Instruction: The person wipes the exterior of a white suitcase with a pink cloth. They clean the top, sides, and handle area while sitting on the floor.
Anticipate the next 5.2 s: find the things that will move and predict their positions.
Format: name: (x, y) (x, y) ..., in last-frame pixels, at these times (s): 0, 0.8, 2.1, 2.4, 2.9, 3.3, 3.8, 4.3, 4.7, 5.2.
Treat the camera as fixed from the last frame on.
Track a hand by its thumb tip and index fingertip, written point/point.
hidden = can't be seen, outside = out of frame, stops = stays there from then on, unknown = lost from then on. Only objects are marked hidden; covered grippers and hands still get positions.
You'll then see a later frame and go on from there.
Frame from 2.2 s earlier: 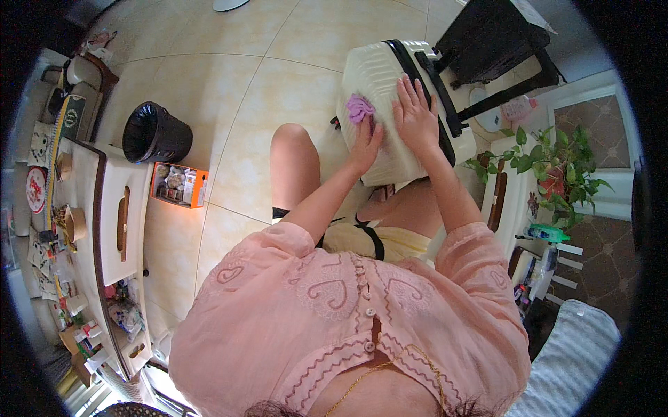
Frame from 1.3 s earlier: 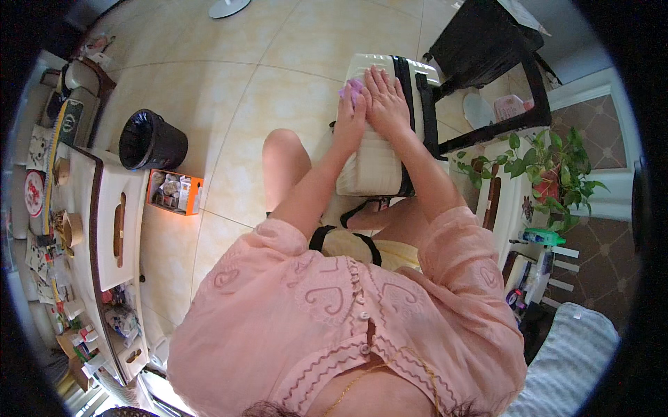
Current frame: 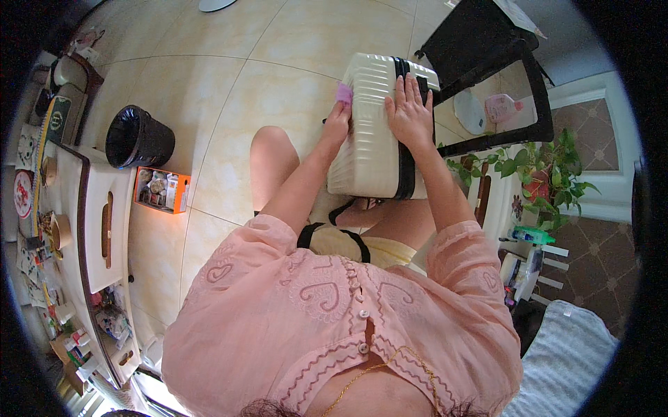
white hard-shell suitcase: (375, 121) (380, 111) (381, 108) (380, 109) (379, 111) (383, 112) stops
pink cloth: (343, 95) (347, 100) (345, 106) (338, 124) (349, 113) (346, 138) (349, 143) (356, 141) (364, 140) (372, 139)
left hand: (347, 103)/(347, 96) (350, 116)/(354, 104) (350, 121)/(353, 115) (345, 137)/(346, 131) (356, 125)/(361, 125) (357, 143)/(361, 144) (357, 149)/(358, 142) (362, 158)/(362, 143) (368, 159)/(370, 150) (373, 159)/(372, 147)

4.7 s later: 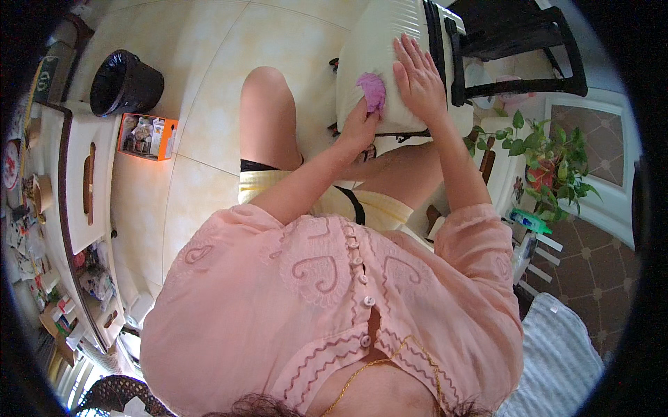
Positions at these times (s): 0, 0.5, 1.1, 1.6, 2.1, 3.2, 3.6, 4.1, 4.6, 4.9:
pink cloth: (372, 91) (382, 90) (368, 88) (370, 71) (370, 73) (378, 67) (371, 70) (356, 84) (353, 100) (372, 79)
left hand: (374, 111)/(377, 102) (381, 111)/(381, 99) (370, 109)/(370, 95) (368, 95)/(372, 78) (368, 93)/(372, 75) (378, 90)/(383, 72) (370, 91)/(376, 75) (358, 96)/(361, 84) (361, 102)/(363, 101) (375, 89)/(375, 86)
right hand: (396, 65)/(398, 41) (397, 61)/(397, 38) (394, 62)/(397, 39) (396, 63)/(398, 40) (397, 61)/(400, 39) (403, 57)/(402, 36) (416, 52)/(405, 35) (416, 50)/(403, 35) (401, 64)/(401, 42) (401, 69)/(401, 43)

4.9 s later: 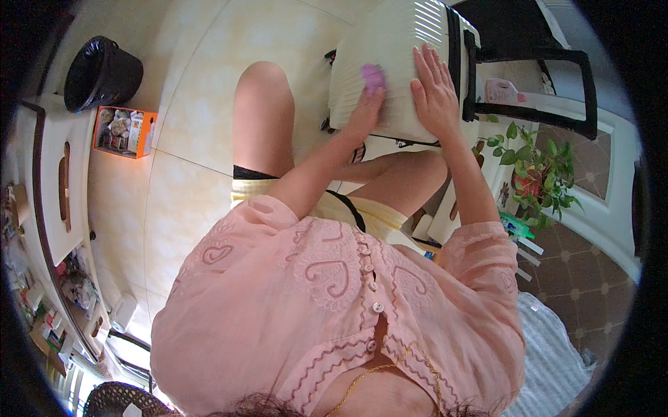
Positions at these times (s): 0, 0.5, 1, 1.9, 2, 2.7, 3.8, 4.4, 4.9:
pink cloth: (373, 78) (361, 79) (357, 71) (383, 58) (385, 56) (377, 60) (359, 80) (354, 85) (364, 77)
left hand: (377, 90)/(374, 85) (369, 79)/(371, 82) (365, 76)/(364, 77) (387, 81)/(390, 68) (388, 80)/(391, 66) (384, 78)/(378, 57) (375, 82)/(370, 75) (361, 77)/(365, 86) (374, 85)/(371, 75)

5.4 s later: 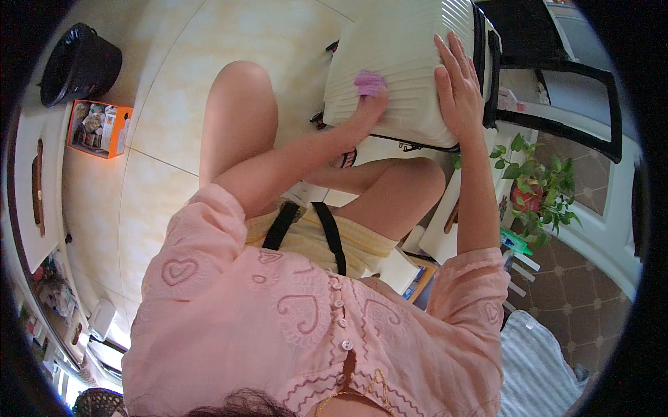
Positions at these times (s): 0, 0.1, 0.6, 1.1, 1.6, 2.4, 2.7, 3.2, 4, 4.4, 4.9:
white hard-shell suitcase: (411, 70) (411, 70) (411, 71) (411, 72) (411, 72) (411, 72) (409, 72) (410, 72) (413, 72) (438, 64) (434, 52)
pink cloth: (369, 83) (374, 85) (358, 96) (352, 91) (385, 65) (365, 82) (378, 84) (338, 97) (348, 96) (369, 51) outside
left hand: (385, 93)/(372, 82) (392, 103)/(382, 84) (368, 70)/(388, 86) (364, 73)/(374, 89) (391, 94)/(388, 77) (378, 108)/(374, 89) (392, 115)/(385, 83) (352, 88)/(345, 90) (361, 88)/(352, 91) (353, 38)/(379, 40) (400, 17)/(406, 3)

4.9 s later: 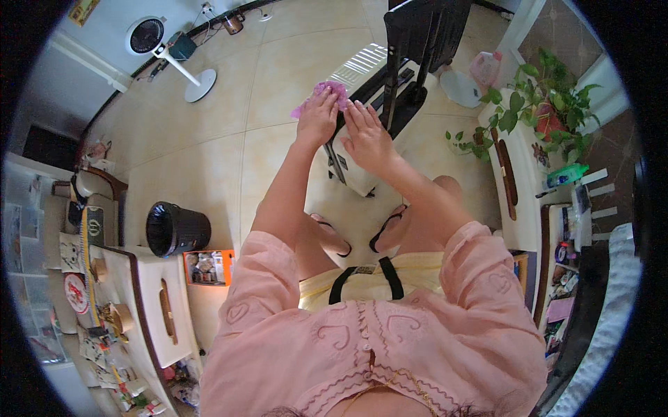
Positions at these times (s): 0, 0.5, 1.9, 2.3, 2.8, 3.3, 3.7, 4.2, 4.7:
white hard-shell suitcase: (365, 113) (355, 123) (327, 136) (323, 139) (322, 135) (317, 133) (314, 132) stops
pink cloth: (326, 97) (331, 139) (315, 127) (329, 144) (316, 151) (303, 121) (310, 156) (295, 123) (314, 160)
left hand: (336, 108)/(333, 95) (328, 151)/(334, 134) (317, 144)/(321, 127) (319, 165)/(329, 146) (318, 172)/(324, 153) (304, 132)/(307, 116) (314, 177)/(319, 159) (300, 137)/(302, 122) (308, 179)/(315, 161)
right hand: (343, 137)/(347, 110) (367, 157)/(354, 131) (369, 137)/(352, 121) (362, 131)/(348, 115) (360, 133)/(344, 116) (353, 130)/(339, 113) (348, 130)/(335, 112) (344, 128)/(332, 110) (352, 132)/(338, 114)

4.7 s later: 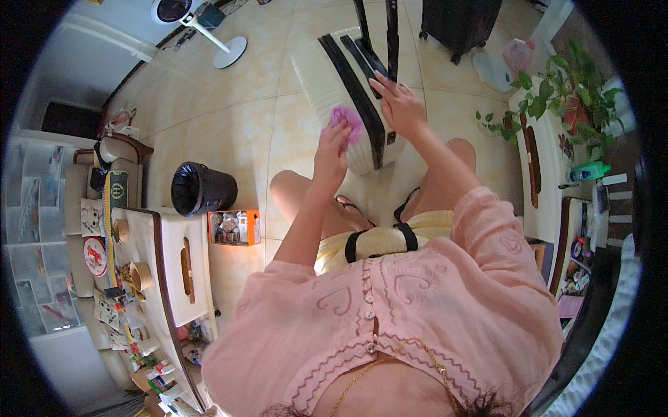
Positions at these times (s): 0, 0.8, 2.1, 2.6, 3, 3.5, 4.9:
white hard-shell suitcase: (344, 99) (365, 102) (372, 106) (376, 108) (377, 105) (379, 114) (369, 96)
pink cloth: (348, 123) (339, 85) (366, 109) (310, 80) (308, 96) (313, 84) (354, 109)
left hand: (340, 141)/(348, 124) (343, 100)/(345, 86) (363, 127)/(373, 110) (312, 90)/(315, 75) (306, 108)/(305, 95) (309, 85)/(314, 85) (349, 119)/(357, 105)
right hand: (385, 99)/(373, 81) (405, 118)/(395, 97) (400, 97)/(395, 72) (373, 105)/(377, 79) (376, 99)/(379, 74) (379, 114)/(383, 87) (374, 121)/(374, 98)

